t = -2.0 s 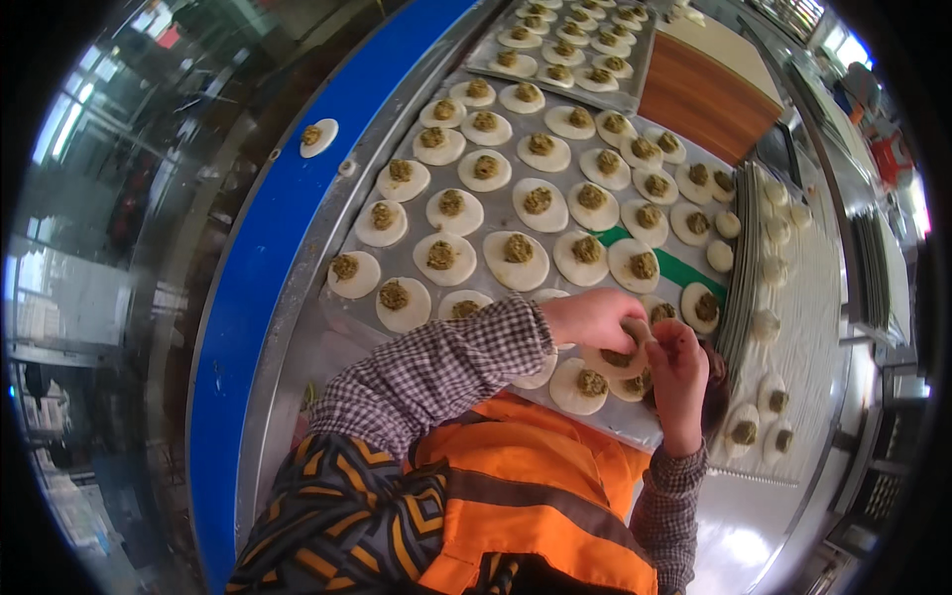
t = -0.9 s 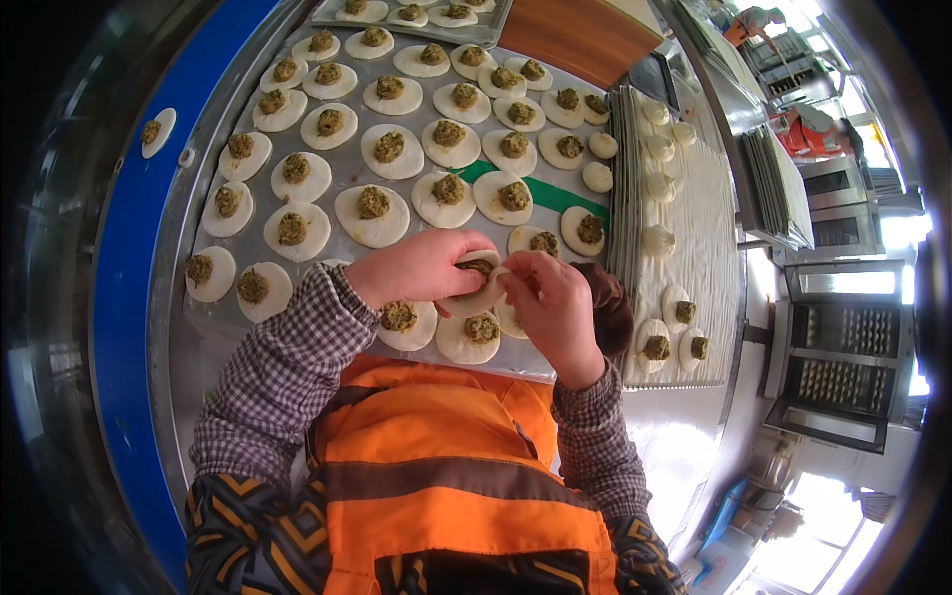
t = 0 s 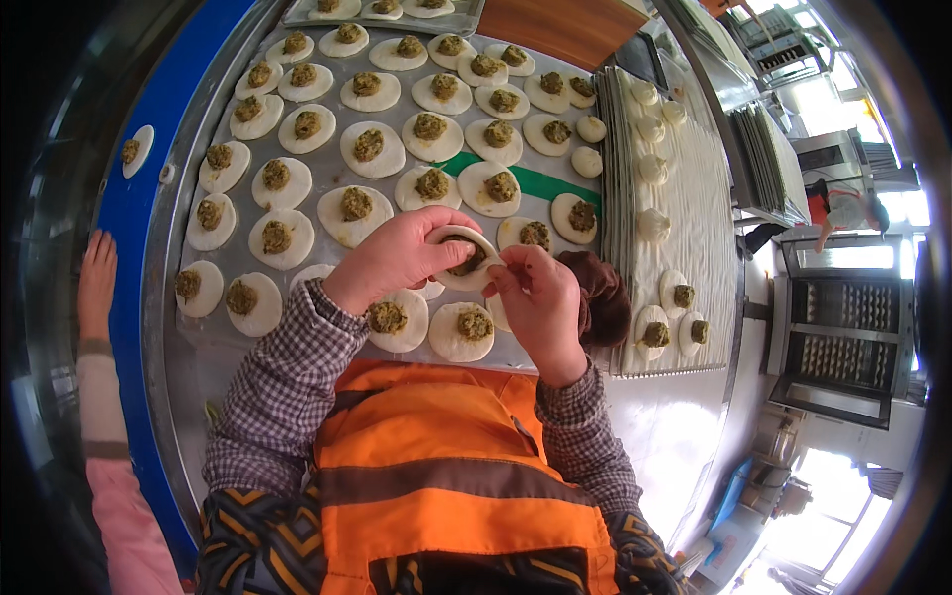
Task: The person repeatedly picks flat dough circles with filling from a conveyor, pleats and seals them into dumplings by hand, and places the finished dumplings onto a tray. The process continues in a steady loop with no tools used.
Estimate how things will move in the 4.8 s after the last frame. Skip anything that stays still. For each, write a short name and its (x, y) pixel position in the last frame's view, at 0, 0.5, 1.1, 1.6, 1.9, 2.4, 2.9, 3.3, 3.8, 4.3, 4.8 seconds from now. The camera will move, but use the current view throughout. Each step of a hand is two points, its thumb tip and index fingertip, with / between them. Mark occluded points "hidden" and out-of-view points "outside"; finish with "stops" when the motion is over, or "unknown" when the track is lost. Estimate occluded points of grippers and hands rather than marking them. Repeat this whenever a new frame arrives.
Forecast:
filled dough dumpling: (464, 257) (468, 261) (469, 269) (464, 258) (445, 262) (443, 270) (438, 283) (443, 288) (449, 287) (471, 277) (468, 241)
left hand: (462, 259)/(476, 240) (472, 260)/(484, 236) (473, 256)/(492, 244) (464, 235)/(483, 230) (422, 212)/(454, 254) (431, 226)/(453, 253) (439, 244)/(451, 258) (445, 244)/(457, 263) (440, 228)/(462, 271) (463, 229)/(486, 260) (447, 191)/(480, 236)
right hand: (492, 269)/(498, 258) (493, 265)/(497, 250) (487, 271)/(492, 261) (485, 263)/(488, 259) (467, 272)/(475, 258) (464, 279)/(474, 262) (460, 293)/(469, 275) (467, 298)/(474, 280) (468, 307)/(477, 284) (477, 310)/(484, 290) (545, 245)/(549, 239)

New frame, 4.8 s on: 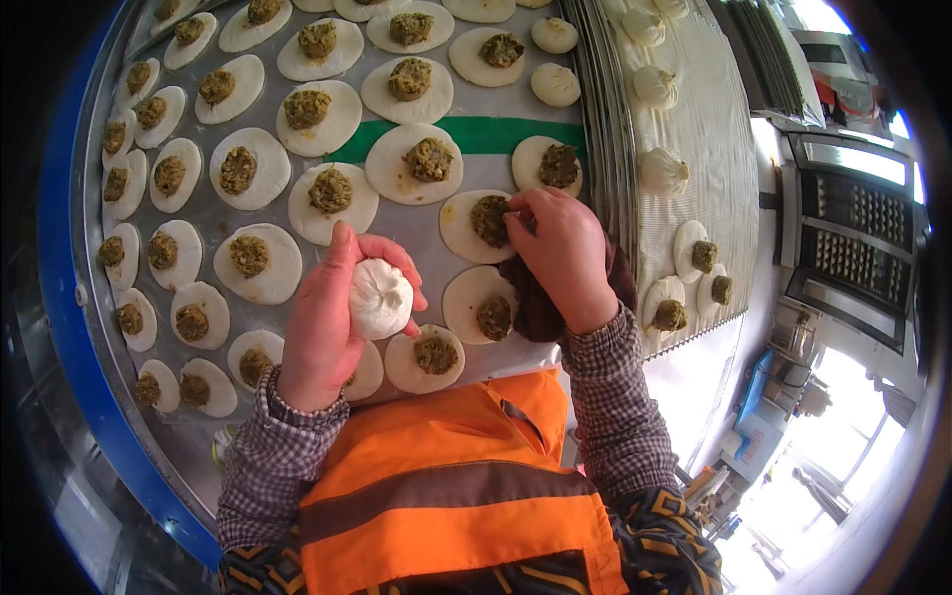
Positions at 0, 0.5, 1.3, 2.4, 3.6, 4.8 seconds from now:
filled dough dumpling: (379, 297) (426, 330) (493, 374) (686, 50) stops
filled dough dumpling: (665, 309) (665, 309) (665, 309) (665, 309) (431, 381) (413, 337)
left hand: (334, 223)/(402, 268) (378, 250)/(443, 314) (443, 303)/(526, 254) (624, 300)/(619, 277) (393, 431)/(419, 341) (418, 343)/(421, 291)
right hand: (512, 217)/(517, 206) (473, 342)/(469, 328) (488, 434)/(505, 385) (736, 264)/(730, 255) (484, 367)/(475, 352) (452, 319)/(459, 306)

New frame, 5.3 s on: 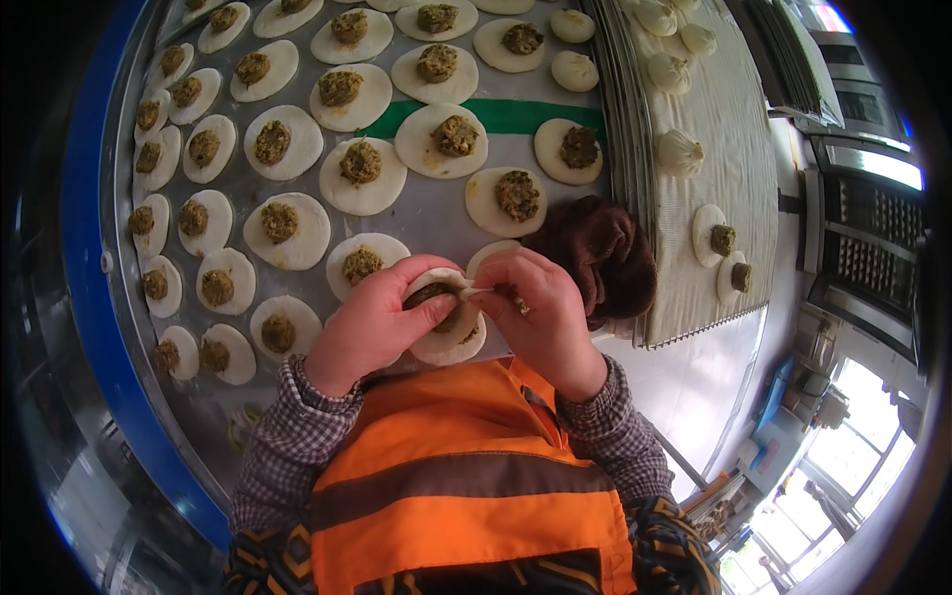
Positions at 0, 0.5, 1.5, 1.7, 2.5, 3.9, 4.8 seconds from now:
filled dough dumpling: (440, 305) (443, 316) (440, 296) (439, 301) (439, 290) (416, 322) (418, 327)
left hand: (452, 301)/(461, 274) (448, 307)/(467, 280) (443, 307)/(457, 267) (446, 300)/(461, 259) (431, 297)/(452, 263) (405, 271)/(440, 287) (397, 248)/(442, 304)
right hand: (477, 297)/(483, 281) (479, 308)/(480, 290) (474, 296)/(478, 283) (475, 301)/(477, 286) (462, 301)/(467, 281) (447, 329)/(453, 302) (445, 347)/(434, 323)

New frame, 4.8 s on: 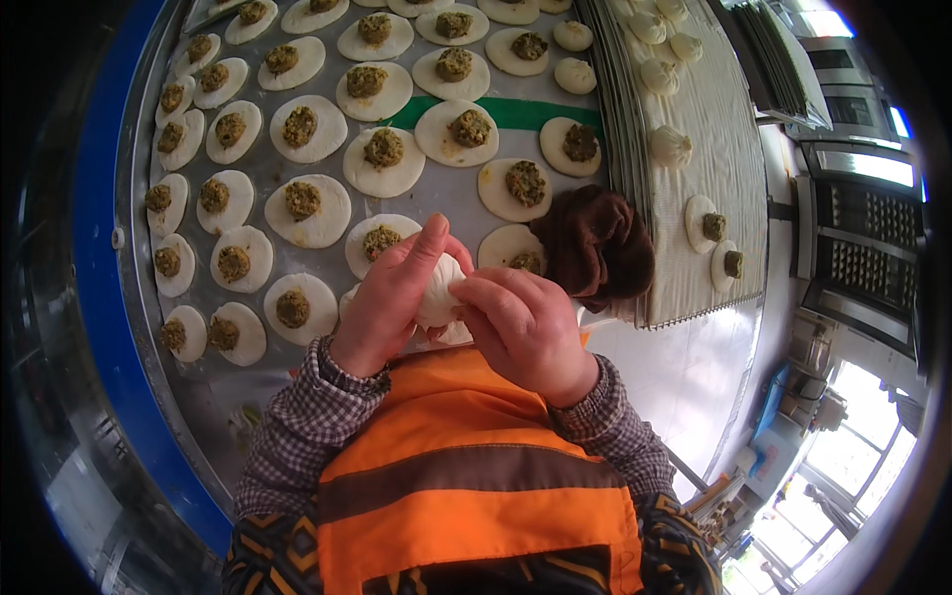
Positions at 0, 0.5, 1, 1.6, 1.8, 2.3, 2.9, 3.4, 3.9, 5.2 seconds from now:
filled dough dumpling: (439, 292) (460, 276) (452, 236) (478, 279) (468, 307) (659, 236) (698, 94) stops
filled dough dumpling: (512, 254) (512, 254) (512, 254) (512, 254) (512, 254) (512, 254) (512, 254) (512, 254) (516, 260) (459, 228)
brown cloth: (597, 244) (597, 244) (597, 244) (597, 244) (597, 244) (597, 244) (597, 244) (624, 242) (611, 287) (617, 272)
left hand: (422, 217)/(460, 275) (428, 211)/(476, 243) (416, 166)/(468, 211) (441, 188)/(505, 248) (423, 212)/(499, 263) (538, 196)/(558, 168) (517, 188)/(513, 156) (504, 217)/(473, 198) (523, 273)/(493, 236) (468, 221)/(469, 198)
right hand: (463, 313)/(456, 283) (494, 272)/(491, 252) (546, 200)/(549, 190) (501, 303)/(505, 261) (489, 327)/(503, 278) (639, 258)/(679, 195) (688, 106)/(710, 70) (568, 266)/(564, 226) (584, 317)/(586, 312) (521, 182)/(524, 165)

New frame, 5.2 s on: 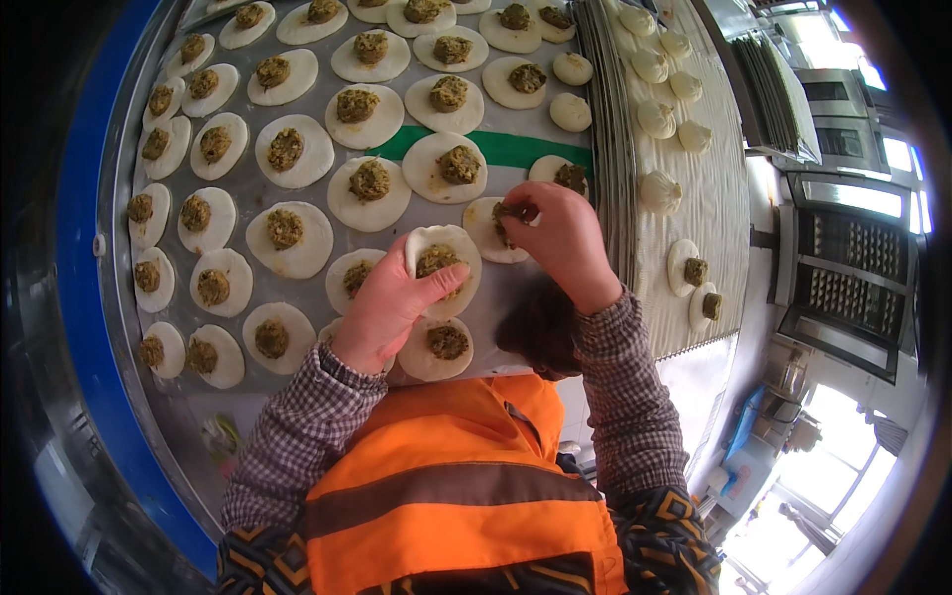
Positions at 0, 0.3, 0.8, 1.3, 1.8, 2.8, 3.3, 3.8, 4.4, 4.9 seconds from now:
filled dough dumpling: (442, 269) (460, 267) (437, 294) (427, 306) (430, 322) (453, 296) (456, 285) (458, 277) (461, 275) (468, 268)
pinch of green-brown filling: (510, 213) (478, 255) hidden hidden hidden hidden hidden hidden hidden hidden
left hand: (452, 263)/(453, 237) (449, 226)/(476, 225) (432, 265)/(449, 249) (439, 301)/(441, 263) (449, 314)/(458, 286) (462, 306)/(473, 273) (472, 287)/(474, 265) (471, 272)/(478, 251) (471, 271)/(481, 249) (464, 267)/(481, 246)
right hand: (507, 223)/(511, 204) (496, 278)/(494, 240) (508, 273)/(510, 248) (465, 289)/(469, 278) (463, 308)/(466, 288) (484, 293)/(489, 285) (483, 287)/(489, 274) (484, 284)/(491, 268) (483, 278)/(491, 267) (488, 272)/(498, 258)

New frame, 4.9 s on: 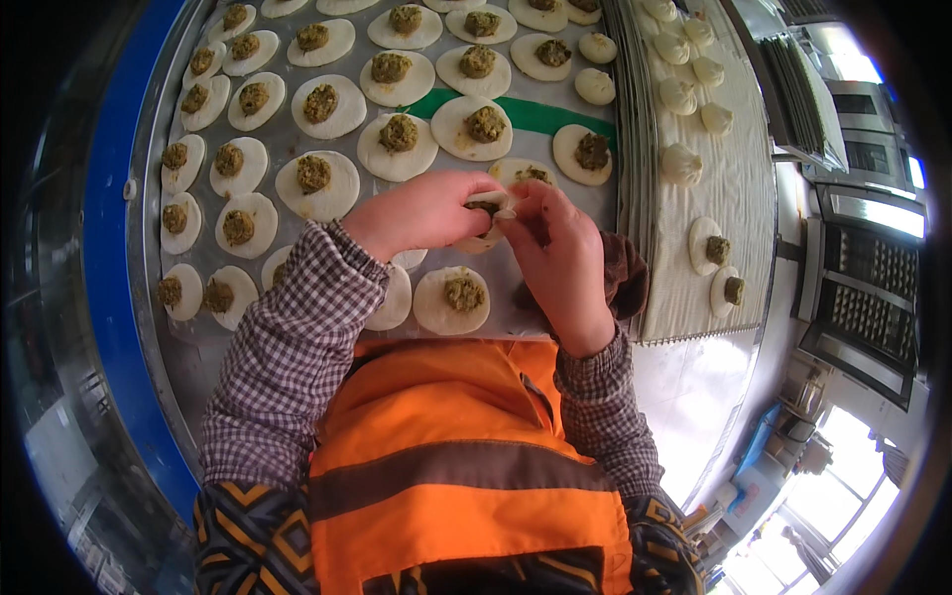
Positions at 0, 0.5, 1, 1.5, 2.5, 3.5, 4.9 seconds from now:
filled dough dumpling: (488, 216) (488, 207) (492, 200) (485, 188) (468, 216) (461, 230) (462, 223)
left hand: (485, 218)/(503, 202) (485, 207)/(506, 195) (493, 191)/(514, 183) (474, 136)/(508, 161) (465, 161)/(499, 198) (455, 141)/(496, 212) (440, 146)/(486, 199)
right hand: (508, 221)/(518, 207) (509, 215)/(516, 199) (512, 210)/(518, 201) (515, 196)/(518, 189) (502, 232)/(507, 208) (489, 258)/(487, 233) (548, 208)/(552, 201)

